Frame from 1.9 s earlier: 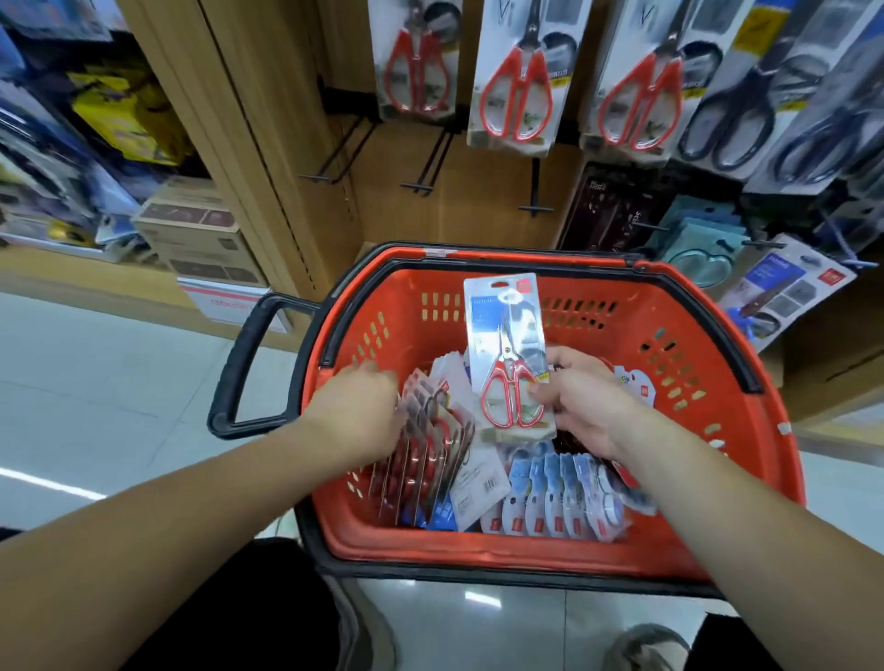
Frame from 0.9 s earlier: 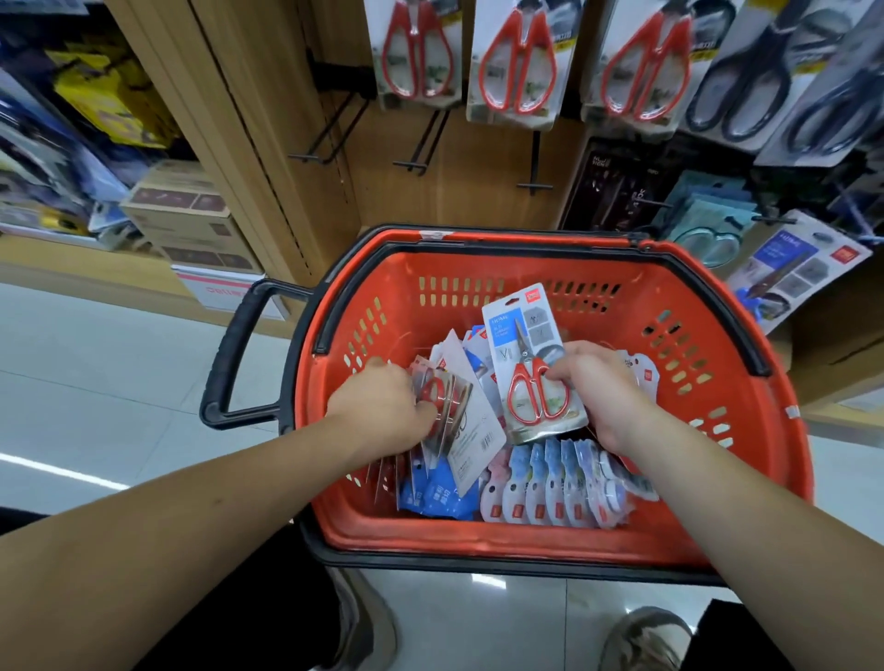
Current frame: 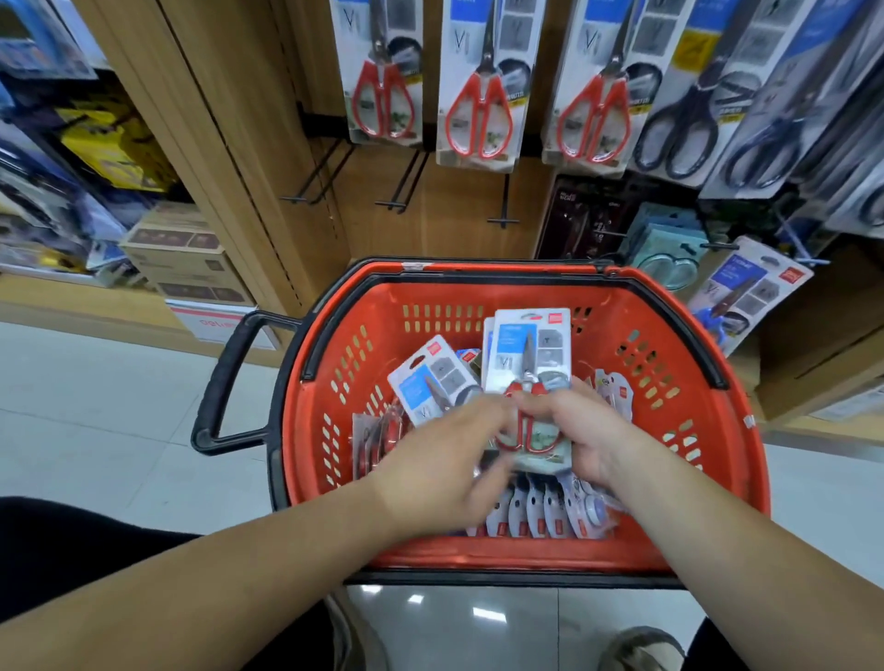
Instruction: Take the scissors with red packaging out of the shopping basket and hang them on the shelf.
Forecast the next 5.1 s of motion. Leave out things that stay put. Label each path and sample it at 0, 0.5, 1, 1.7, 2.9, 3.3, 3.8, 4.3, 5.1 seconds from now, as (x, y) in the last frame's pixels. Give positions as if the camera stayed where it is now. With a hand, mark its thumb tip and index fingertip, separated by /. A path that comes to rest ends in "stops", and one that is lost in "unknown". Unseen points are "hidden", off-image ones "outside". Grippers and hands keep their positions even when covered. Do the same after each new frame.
red-handled scissors in white and blue pack: (528, 387) (536, 370) (524, 363) hidden (642, 7) outside outside stops
red-handled scissors in white and blue pack: hidden hidden (487, 338) (466, 274) (450, 160) (465, 154) (447, 147) (363, 162) (394, 159)
red-handled scissors in white and blue pack: hidden hidden hidden hidden (530, 71) (544, 70) (517, 58) (544, 149) (493, 157)
left hand: (492, 441)/(494, 425) (450, 432)/(413, 419) (485, 413)/(488, 391) (476, 281)/(453, 239) (461, 141)/(429, 96) (474, 132)/(448, 97) (450, 133)/(431, 92) (372, 118)/(345, 95) (378, 118)/(382, 114)
right hand: (512, 405)/(513, 386) (522, 400)/(557, 321) (511, 368)/(537, 311) (506, 235)/(532, 178) (636, 77)/outside (625, 65)/outside (512, 79)/(535, 21) (595, 91)/(645, 5) (524, 105)/(552, 18)

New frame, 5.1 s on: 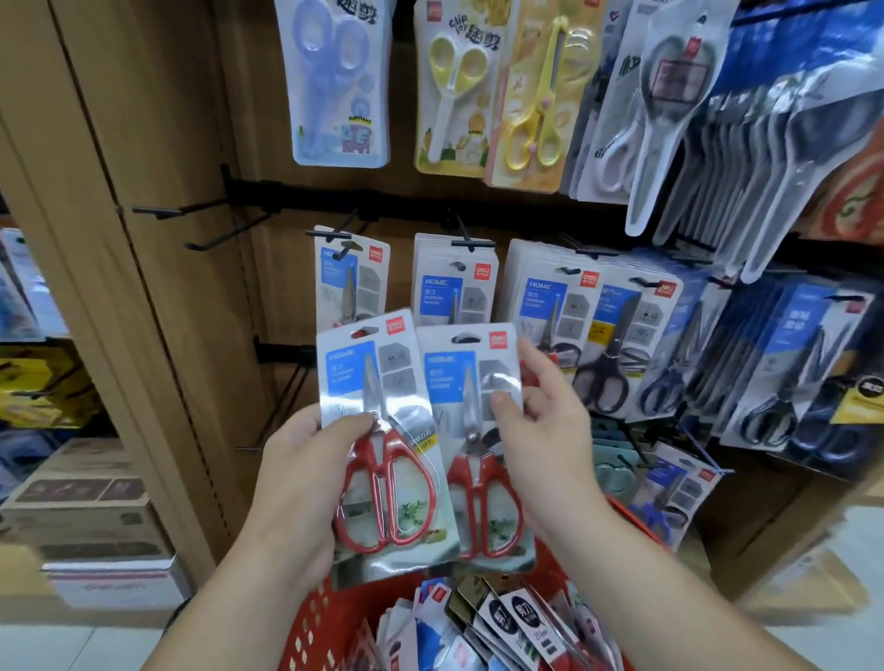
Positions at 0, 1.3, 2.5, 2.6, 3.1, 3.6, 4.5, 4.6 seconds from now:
red-handled scissors in white and blue pack: (385, 443) (418, 449) (398, 475) (405, 473) (419, 486) (380, 486) (383, 454) (355, 455)
red-handled scissors in white and blue pack: (479, 443) (585, 352) (547, 330) (547, 330) (557, 327) (546, 327) (530, 303) (530, 303)
red-handled scissors in white and blue pack: hidden hidden hidden hidden hidden hidden (451, 403) (419, 406)
left hand: (371, 410)/(372, 401) (398, 425)/(400, 417) (376, 454)/(388, 453) (382, 451)/(390, 451) (402, 460)/(404, 460) (357, 458)/(362, 456) (352, 429)/(358, 427) (326, 424)/(330, 421)
right hand: (497, 395)/(511, 337) (627, 334)/(636, 339) (464, 430)/(455, 422) (462, 431)/(454, 421) (567, 328)/(586, 323) (560, 331)/(594, 318) (445, 386)/(436, 386) (437, 354)/(433, 348)

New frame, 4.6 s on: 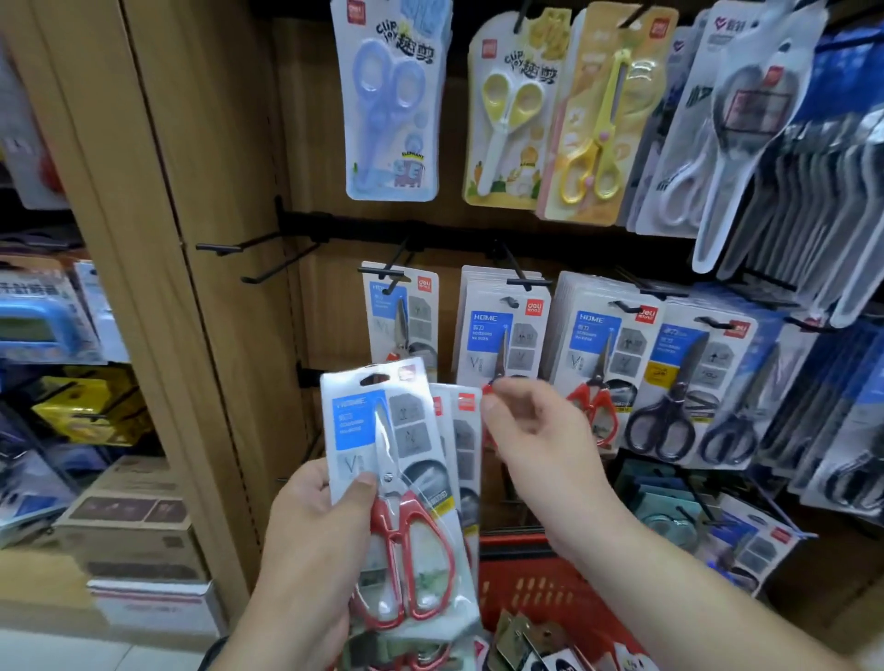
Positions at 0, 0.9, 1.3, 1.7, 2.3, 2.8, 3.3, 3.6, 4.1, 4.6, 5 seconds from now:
red-handled scissors in white and blue pack: (398, 501) (286, 500) (373, 518) (404, 498) (411, 477) (462, 483) (462, 480) (460, 478) (507, 487) (497, 478) (485, 455)
red-handled scissors in white and blue pack: (402, 321) (402, 378) (506, 421) (507, 386) (499, 353) (534, 331) stops
red-handled scissors in white and blue pack: (466, 450) (366, 450) (457, 454) (482, 442) (482, 433) (535, 441) (579, 440) (588, 422) (631, 398) (613, 380) (650, 332)
red-handled scissors in white and blue pack: hidden hidden hidden hidden hidden hidden (500, 415) (501, 421) (548, 444) (543, 432) (544, 449)
left hand: (369, 466)/(373, 462) (271, 465)/(273, 460) (355, 471)/(358, 466) (385, 456)/(382, 456) (391, 441)/(394, 441) (433, 456)/(438, 451) (435, 446)/(432, 443) (439, 444)/(429, 443) (479, 457)/(472, 447) (467, 448)/(465, 436) (452, 441)/(453, 428)
right hand: (486, 396)/(481, 389) (448, 313)/(433, 326) (547, 346)/(533, 362) (545, 328)/(537, 343) (526, 343)/(533, 335) (521, 415)/(513, 427) (599, 389)/(589, 392) (615, 373)/(615, 368) (659, 354)/(687, 324) (637, 355)/(644, 333) (555, 396)/(549, 411)

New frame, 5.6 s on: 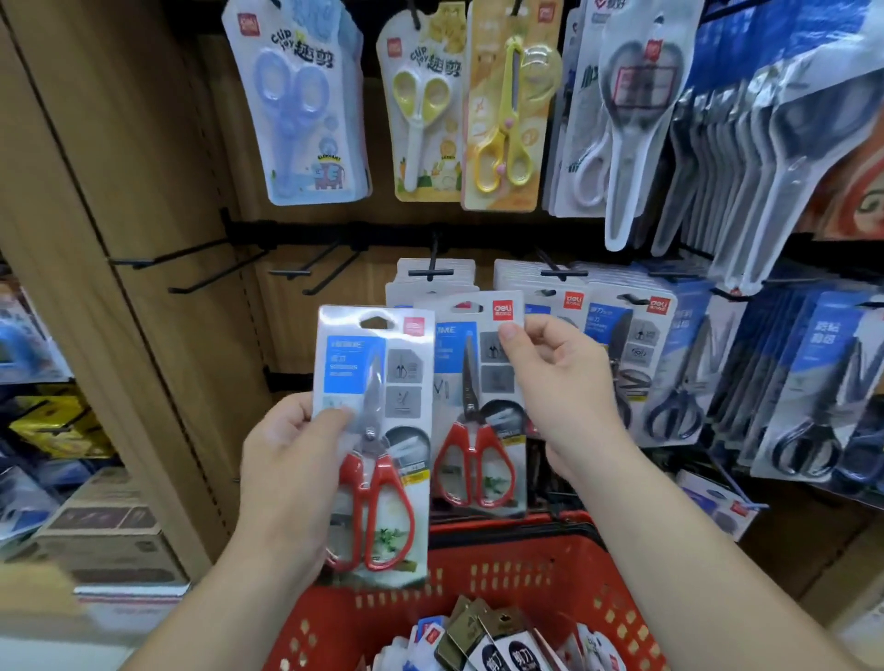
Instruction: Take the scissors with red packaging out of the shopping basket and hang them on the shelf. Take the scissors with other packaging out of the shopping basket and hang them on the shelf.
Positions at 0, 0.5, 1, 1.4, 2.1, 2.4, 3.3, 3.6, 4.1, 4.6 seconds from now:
red-handled scissors in white and blue pack: (373, 443) (379, 433) (431, 370) (424, 379) (431, 361) (434, 350) (432, 370) stops
red-handled scissors in white and blue pack: (478, 401) (449, 361) hidden hidden hidden hidden hidden hidden hidden hidden
red scissors in gold, white and red pack: hidden hidden hidden hidden hidden hidden outside outside (506, 664) (517, 640)
left hand: (350, 406)/(359, 409) (359, 401)/(363, 400) (415, 355)/(415, 353) (405, 371)/(401, 364) (416, 399)/(392, 379) (415, 390)/(399, 375) outside outside/(465, 641) (481, 629)/(475, 641) (494, 613)/(486, 619)
right hand: (510, 325)/(498, 332) (465, 312)/(455, 317) (472, 297)/(474, 299) (449, 322)/(453, 302) (434, 379)/(441, 359) (435, 378)/(445, 344) outside outside/(526, 670) outside outside/(551, 635)

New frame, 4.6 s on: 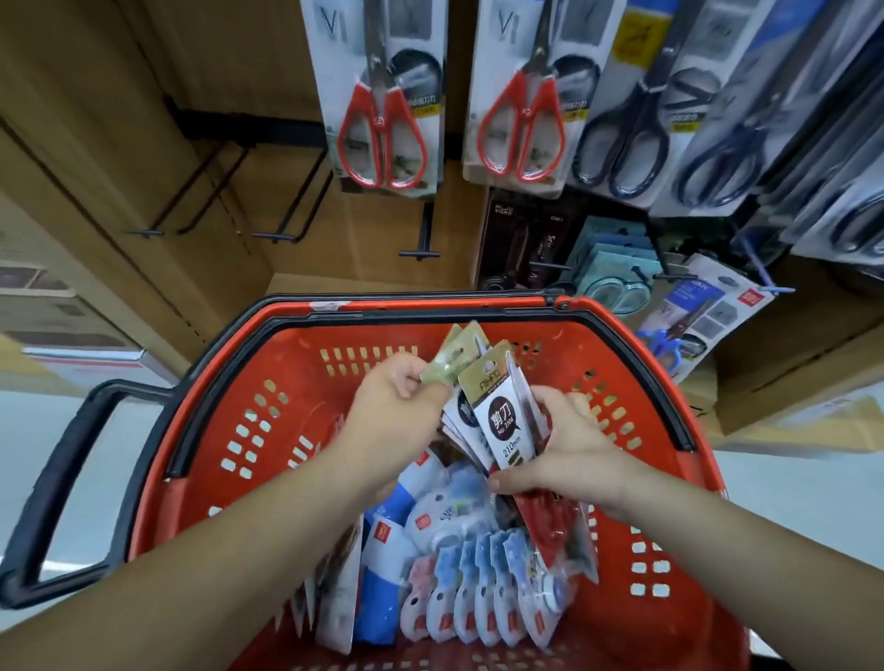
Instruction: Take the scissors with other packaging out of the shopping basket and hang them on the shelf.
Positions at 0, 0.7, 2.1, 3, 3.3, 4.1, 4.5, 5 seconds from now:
red scissors in gold, white and red pack: (519, 445) (418, 472) (195, 304) (131, 34) (180, 21) outside outside hidden
red scissors in gold, white and red pack: (470, 408) (366, 495) (98, 218) outside outside (42, 143) (73, 129) (153, 37)
black scissors in gold, white and red pack: hidden hidden (55, 189) outside outside outside outside outside
left hand: (449, 383)/(440, 389) (333, 378)/(337, 386) (83, 220)/(69, 187) outside outside outside outside outside
right hand: (487, 496)/(509, 407) (380, 506)/(388, 397) (215, 246)/(259, 201) (105, 5)/outside outside (67, 25)/outside (93, 2)/outside outside

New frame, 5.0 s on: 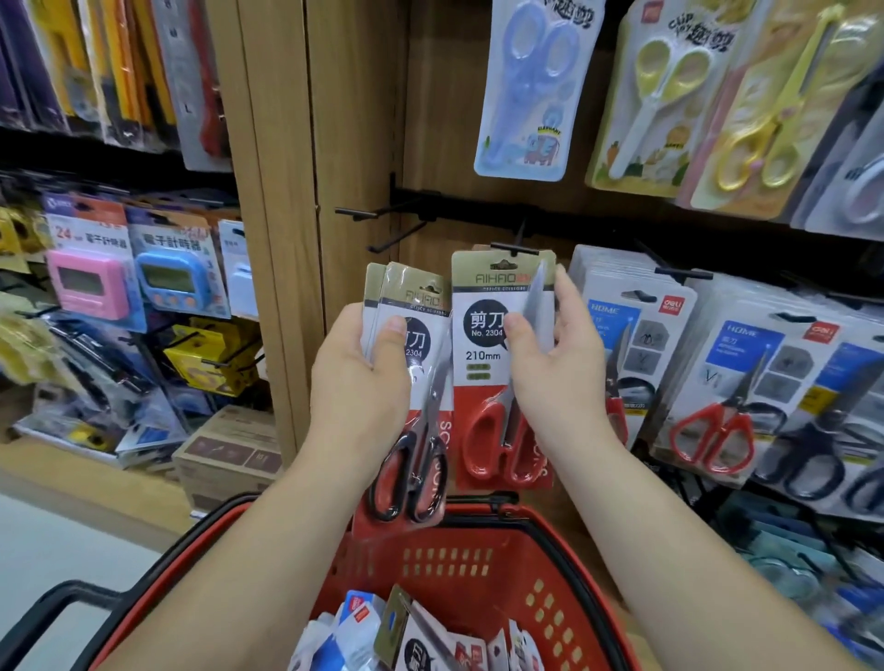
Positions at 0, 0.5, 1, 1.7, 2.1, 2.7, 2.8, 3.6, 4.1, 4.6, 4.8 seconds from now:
red scissors in gold, white and red pack: (501, 369) (495, 357) (521, 276) hidden hidden hidden hidden hidden hidden hidden hidden
black scissors in gold, white and red pack: (412, 394) (409, 389) (445, 382) (487, 379) (508, 370) (526, 268) (526, 268) hidden hidden hidden hidden
red scissors in gold, white and red pack: hidden hidden (389, 278) (404, 384) (406, 381) (455, 401) (471, 405) (496, 369) (509, 254) stops
black scissors in gold, white and red pack: hidden hidden hidden (378, 265) (378, 259) (416, 270) (425, 272) (401, 386) (493, 372) (490, 364) (489, 372)
left hand: (389, 313)/(406, 310) (384, 301)/(397, 302) (420, 298)/(427, 290) (376, 290)/(400, 291) (373, 286)/(387, 306) (434, 293)/(433, 284) (439, 295)/(445, 289) (380, 299)/(388, 286) (475, 306)/(467, 291) (469, 301)/(460, 293) (463, 304)/(461, 301)
right hand: (513, 306)/(559, 250) (504, 304)/(545, 250) (470, 323)/(489, 309) (517, 315)/(549, 287) (523, 322)/(567, 256) (486, 304)/(530, 275) (496, 311)/(543, 279) (516, 292)/(556, 273) (536, 282)/(539, 276) (528, 297)/(550, 280) (525, 296)/(543, 279)

